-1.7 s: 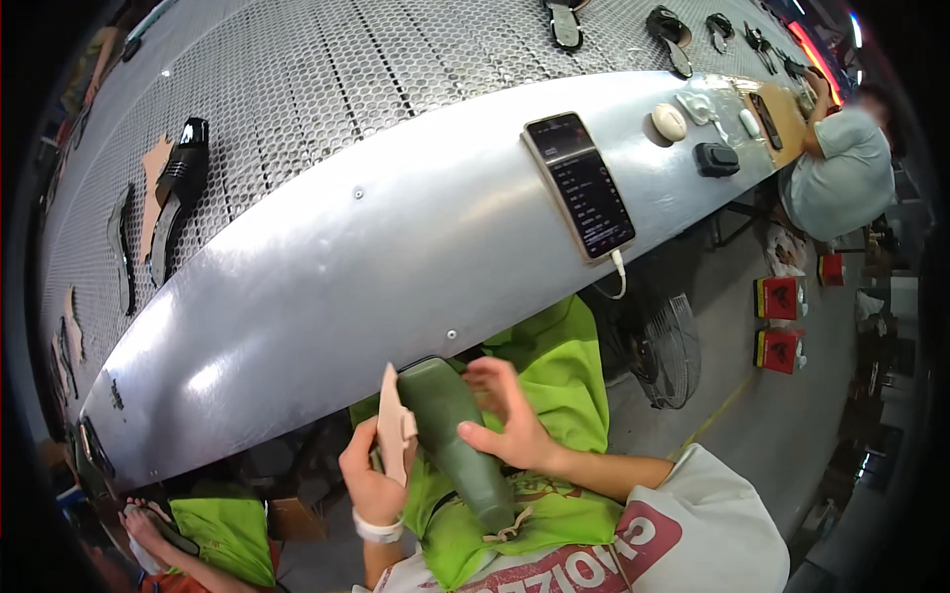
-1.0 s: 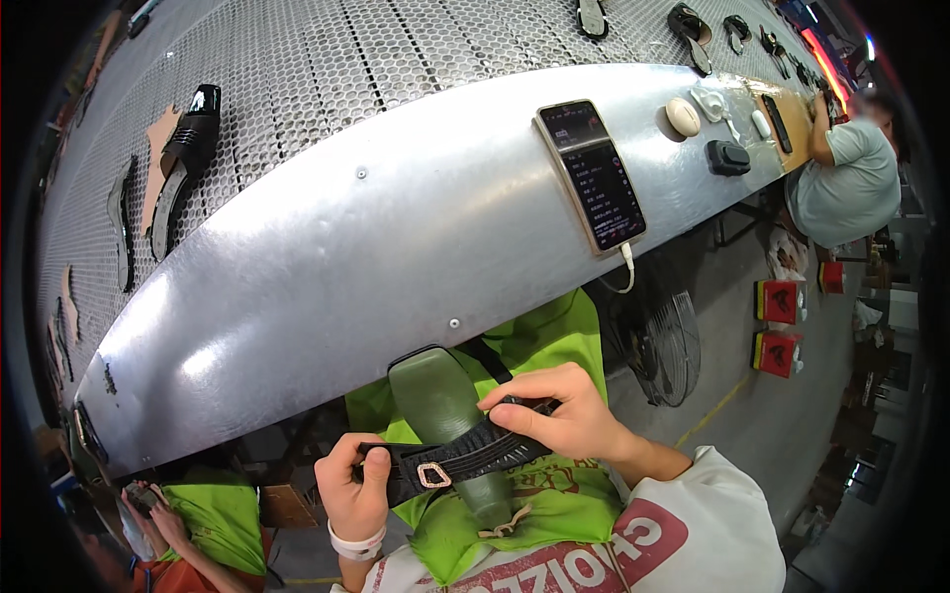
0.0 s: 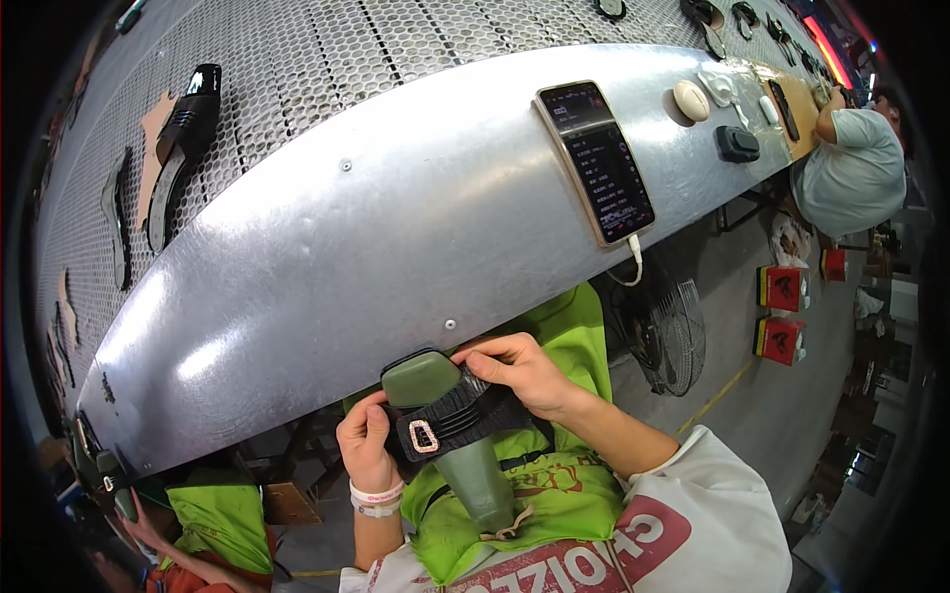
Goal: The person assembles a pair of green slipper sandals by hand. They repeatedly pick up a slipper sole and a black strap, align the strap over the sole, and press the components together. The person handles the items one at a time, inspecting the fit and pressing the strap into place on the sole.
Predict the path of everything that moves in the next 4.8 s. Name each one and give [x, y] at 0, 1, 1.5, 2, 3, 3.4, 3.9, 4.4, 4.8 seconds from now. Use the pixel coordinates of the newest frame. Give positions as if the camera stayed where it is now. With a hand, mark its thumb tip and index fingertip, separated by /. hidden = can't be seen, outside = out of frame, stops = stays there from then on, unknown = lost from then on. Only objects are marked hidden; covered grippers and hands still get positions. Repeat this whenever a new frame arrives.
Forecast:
green shoe last: [460, 452] [449, 496] [435, 536] [438, 520] [478, 534] [464, 528] [466, 525] [462, 530] [434, 552]
black buckled strap: [453, 421] [433, 456] [430, 507] [428, 488] [427, 517] [427, 503] [438, 487] [442, 483] [418, 503]
black and grey sandal sole: [411, 354] [390, 433] [392, 531] [349, 497] [361, 511] [340, 518] [371, 492] [383, 495] [323, 563]
left hand: [372, 405]/[390, 392] [356, 430]/[377, 427] [355, 464]/[366, 457] [370, 442]/[386, 438] [401, 479]/[410, 479] [401, 501]/[402, 469] [409, 505]/[415, 507] [430, 496]/[437, 496] [399, 506]/[415, 498]
right hand: [466, 359]/[448, 363] [450, 402]/[440, 403] [426, 461]/[425, 457] [446, 490]/[435, 445] [418, 479]/[437, 447] [426, 486]/[387, 446] [437, 469]/[417, 446] [454, 472]/[423, 450] [401, 504]/[382, 477]

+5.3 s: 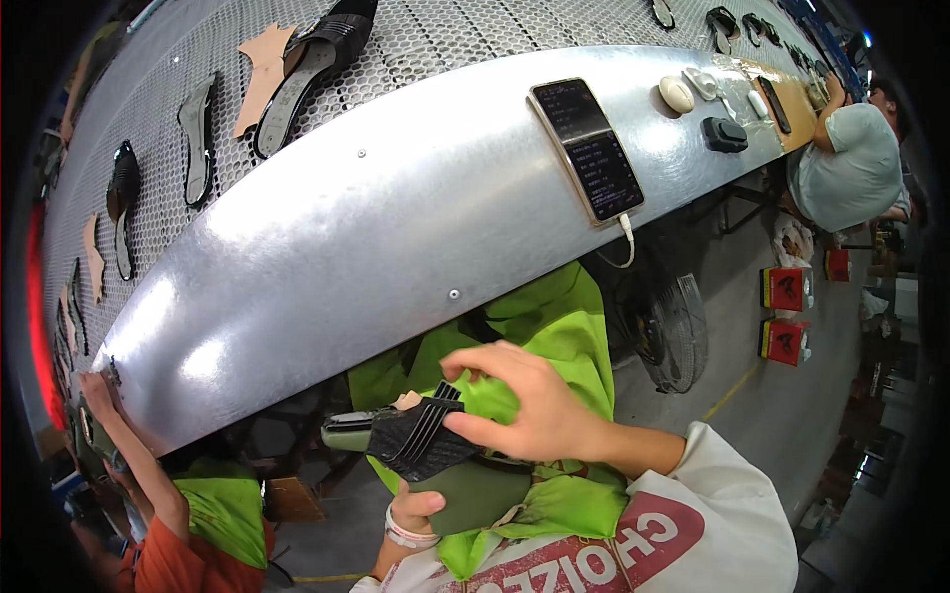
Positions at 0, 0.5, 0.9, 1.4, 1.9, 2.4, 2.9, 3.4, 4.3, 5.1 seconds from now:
green shoe last: [480, 488] [441, 512] [431, 514] hidden hidden hidden hidden hidden hidden hidden
black buckled strap: [419, 437] [394, 474] [405, 488] [431, 444] [431, 450] [429, 459] [434, 462] [432, 470] [410, 488] [402, 495]
black and grey sandal sole: [454, 415] [410, 455] [431, 465] [416, 461] [410, 466] [405, 472] [410, 471] [407, 472] [393, 488] [383, 496]
right hand: [454, 422]/[451, 382] [446, 471]/[451, 458] [456, 503]/[441, 451] [442, 433]/[410, 401] [427, 461]/[410, 415] [425, 477]/[417, 416] [432, 495]/[425, 417] [431, 514]/[417, 425] [406, 493]/[394, 458] [390, 507]/[378, 470]

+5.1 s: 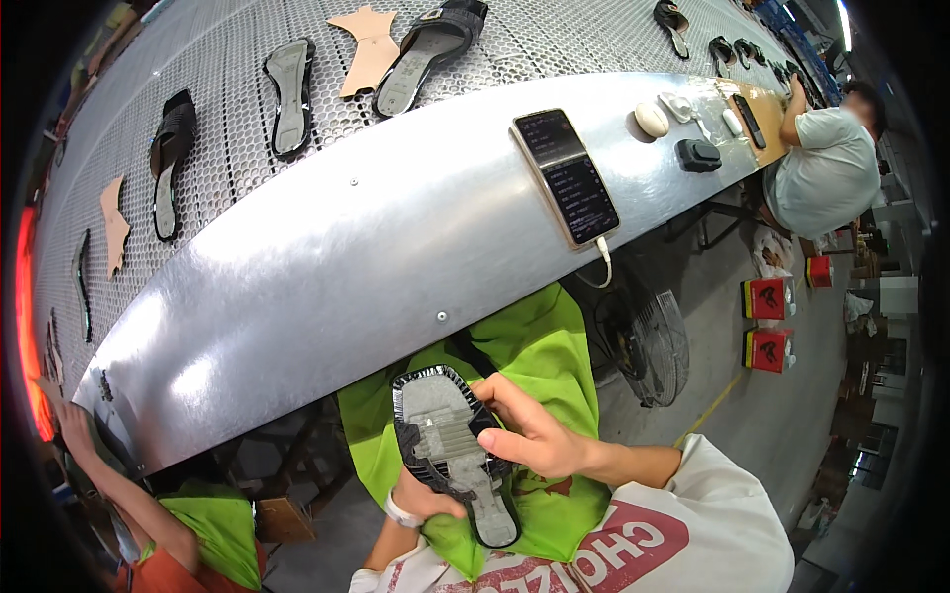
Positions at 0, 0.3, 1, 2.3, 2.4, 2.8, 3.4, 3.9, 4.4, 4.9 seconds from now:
green shoe last: hidden [387, 454] [342, 404] [214, 300] [215, 299] [194, 274] [194, 274] [248, 437] [358, 483] [358, 478]
black buckled strap: [482, 434] [377, 426] outside outside stops
black and grey sandal sole: [453, 449] [411, 404] [556, 7] [567, 15] stops
black buckled strap: [367, 47] [367, 47] [367, 47] [283, 46] [260, 23] [169, 486] [137, 480] [219, 519] [280, 476] [273, 473]
black and grey sandal sole: [289, 98] [289, 98] [289, 98] [261, 69] [249, 57] [221, 416] [336, 404] [317, 404] stops
left hand: [468, 509]/[450, 424] [437, 481]/[419, 398] [375, 467]/[319, 416] [243, 349]/[206, 326] [241, 349]/[205, 326] [254, 480]/[221, 412] [197, 449]/[157, 432] [292, 495]/[244, 463] [330, 477]/[318, 463] [328, 467]/[315, 459]
right hand: [482, 437]/[461, 407] [461, 470]/[453, 390] outside/[554, 13] [286, 120]/[309, 73] [282, 111]/[297, 69] [322, 495]/[295, 429] [373, 469]/[342, 383] [317, 439]/[315, 375] [365, 492]/[344, 466] [356, 481]/[357, 438]

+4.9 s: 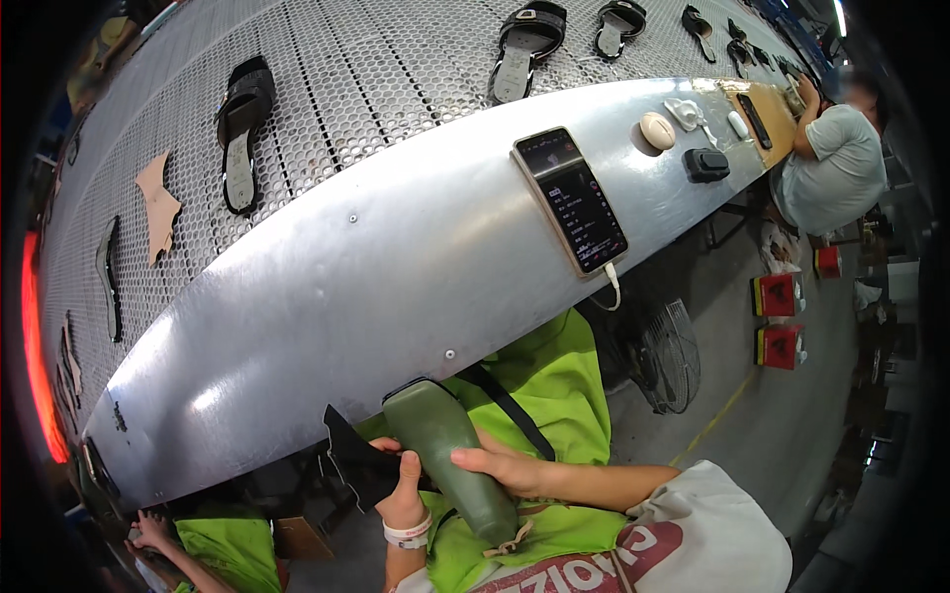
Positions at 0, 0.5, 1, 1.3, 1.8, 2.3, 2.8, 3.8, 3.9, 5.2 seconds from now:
green shoe last: [450, 457] [440, 458] [440, 458] [440, 458] [440, 458] [422, 563] [420, 541] [463, 548] [449, 543] [418, 510]
black buckled strap: [361, 460] [354, 458] [404, 488] [427, 486] [418, 463] [411, 526] [407, 509] [420, 533] [419, 520] [386, 502]
black and grey sandal sole: [413, 384] [386, 396] [386, 396] [386, 396] [386, 396] [363, 497] [366, 476] [389, 494] [381, 484] [347, 464]
left hand: [412, 452]/[393, 447] [403, 454]/[382, 446] [391, 498]/[375, 472] [367, 493]/[356, 493] [353, 449]/[369, 447] [340, 492]/[354, 490] [351, 467]/[366, 471] [389, 505]/[399, 503] [388, 500]/[393, 486] [424, 543]/[423, 485]
right hand: [454, 456]/[441, 419] [502, 301]/[529, 232] [426, 518]/[414, 498] [454, 458]/[455, 447] [432, 410]/[424, 414] [402, 491]/[401, 483] [398, 510]/[403, 475] [397, 495]/[412, 469] [393, 493]/[390, 459] [356, 496]/[333, 450]

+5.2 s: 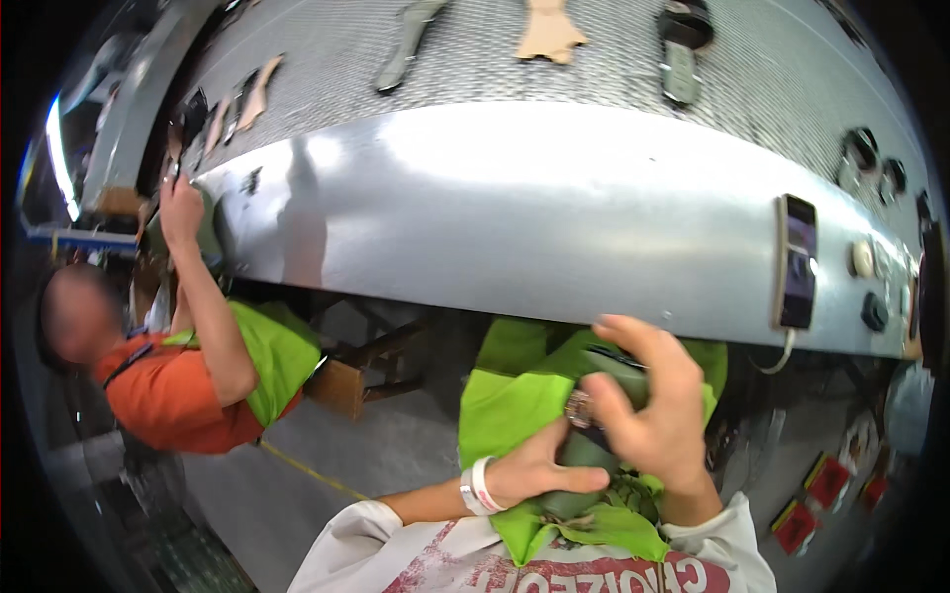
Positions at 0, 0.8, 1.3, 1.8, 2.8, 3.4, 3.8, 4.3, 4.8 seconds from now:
green shoe last: [597, 437] hidden hidden hidden hidden hidden hidden [564, 379] [433, 167]
black buckled strap: [588, 414] [505, 454] [594, 422] [593, 426] [575, 427] [587, 395] [465, 351] [840, 69] [837, 95]
black and grey sandal sole: [616, 356] [551, 438] [575, 426] [571, 430] [546, 425] [550, 389] [501, 332] [809, 160] [819, 113]
left hand: [599, 470]/[604, 418] [493, 459]/[556, 411] [496, 389]/[551, 370] [529, 410]/[553, 375] [513, 444]/[514, 371] [527, 461]/[528, 361] [492, 425]/[498, 317] [521, 447]/[516, 371] [437, 275]/[410, 222]
right hand: [598, 391]/[617, 336] [565, 484]/[575, 448] [626, 416]/[595, 380] [591, 436]/[596, 387] [556, 468]/[585, 385] [574, 432]/[592, 350] [523, 447]/[580, 347] [839, 224]/[795, 182] [567, 32]/[602, 11]

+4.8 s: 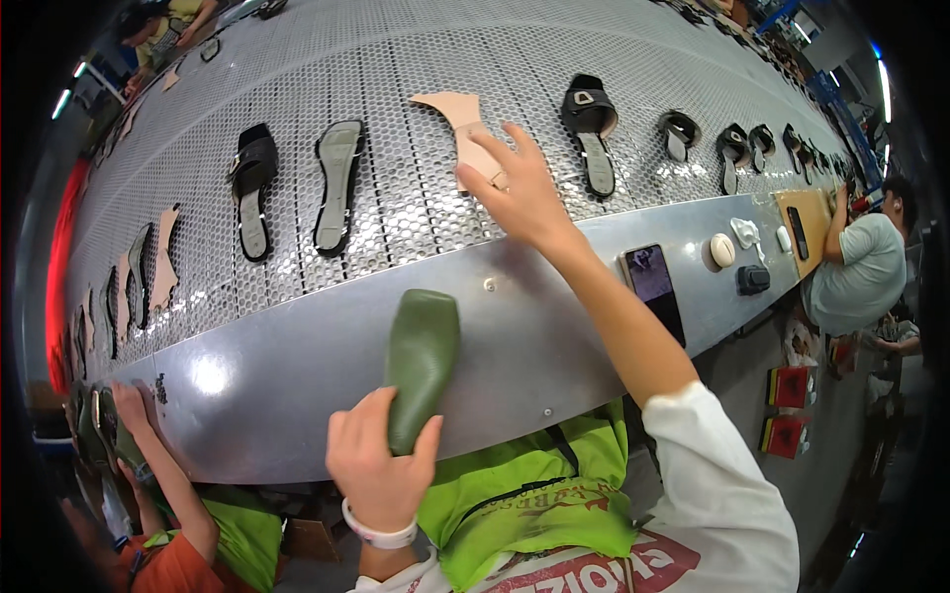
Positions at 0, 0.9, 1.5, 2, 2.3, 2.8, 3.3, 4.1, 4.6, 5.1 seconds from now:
green shoe last: [420, 363] [390, 367] [391, 459] [391, 459] [369, 411] [489, 494] [462, 519] [443, 524] [443, 524] [443, 582]
black buckled strap: [466, 130] [391, 132] [411, 385] [231, 557] [314, 408] [433, 543] [394, 509] [451, 547] [455, 522] [442, 553]
black and grey sandal sole: [337, 185] [336, 146] [528, 418] [513, 474] [485, 451] [497, 418] [444, 457] [423, 474] [423, 474] [414, 522]
left hand: [426, 427]/[392, 396] [404, 407]/[375, 376] [410, 506]/[379, 458] [286, 551]/[243, 513] [346, 449]/[314, 414] [455, 563]/[432, 520] [433, 509]/[420, 503] [406, 544]/[394, 540] [393, 500]/[399, 495] [372, 517]/[383, 509]
right hand: [461, 176]/[481, 138] [332, 187]/[372, 148] [516, 514]/[471, 433] [486, 491]/[466, 474] [467, 500]/[468, 424] [492, 507]/[460, 477] [476, 519]/[439, 515] [499, 530]/[492, 515] [489, 480]/[479, 475] [453, 523]/[450, 517]

